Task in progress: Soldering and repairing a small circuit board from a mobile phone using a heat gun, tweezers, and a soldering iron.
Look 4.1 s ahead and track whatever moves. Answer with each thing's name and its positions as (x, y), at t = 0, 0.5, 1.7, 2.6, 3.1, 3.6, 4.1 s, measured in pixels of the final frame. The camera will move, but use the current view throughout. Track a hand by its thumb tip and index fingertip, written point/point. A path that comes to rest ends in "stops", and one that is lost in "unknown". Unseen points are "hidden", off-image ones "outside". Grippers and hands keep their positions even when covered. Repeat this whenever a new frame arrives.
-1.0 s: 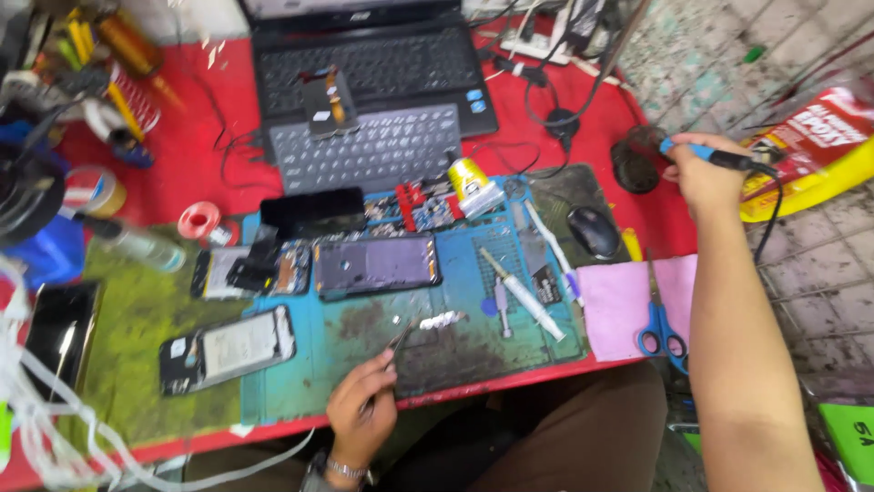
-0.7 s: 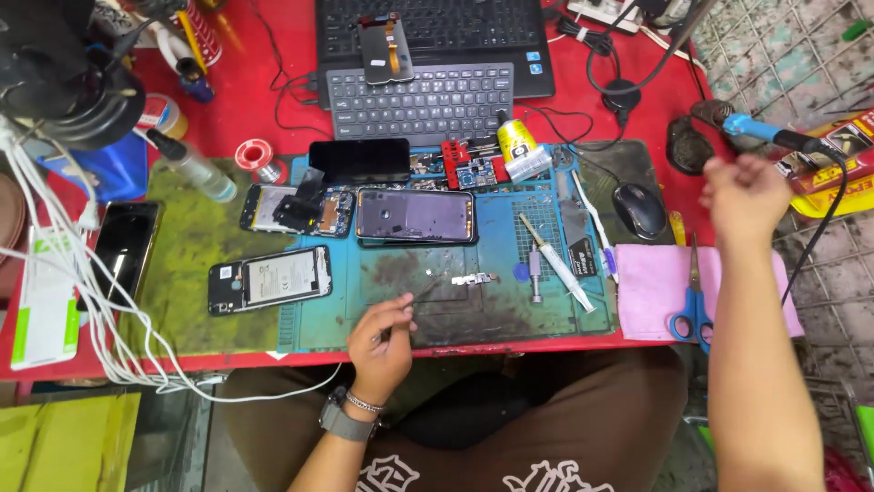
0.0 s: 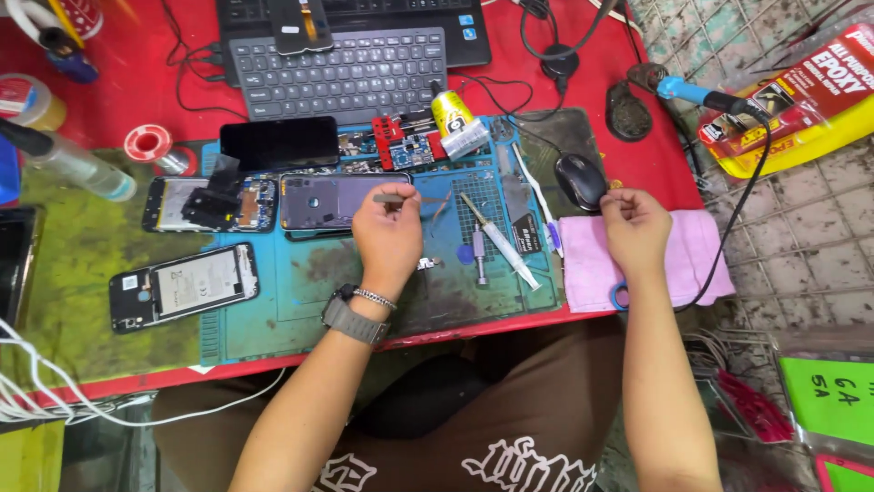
metal tweezers: (403, 200) (387, 204) (350, 285) (321, 305) (316, 315) (304, 320) (304, 320)
small phone circuit board: (429, 262) (429, 262) (409, 268) (418, 270) stops
clear spray bottle with black top: (79, 165) (79, 165) (79, 165) (79, 165) (79, 165) (60, 173) (80, 207)
left hand: (410, 197)/(411, 192) (389, 204)/(383, 198) (353, 285)/(343, 286) (320, 313)/(325, 301) (288, 341)/(295, 330) (109, 184)/outside (112, 219)/outside
right hand: (609, 200)/(611, 194) (611, 200)/(611, 195) (426, 268)/(423, 263) (577, 242)/(573, 239) (573, 249)/(574, 243) (552, 240)/(561, 227) (551, 241)/(557, 230)

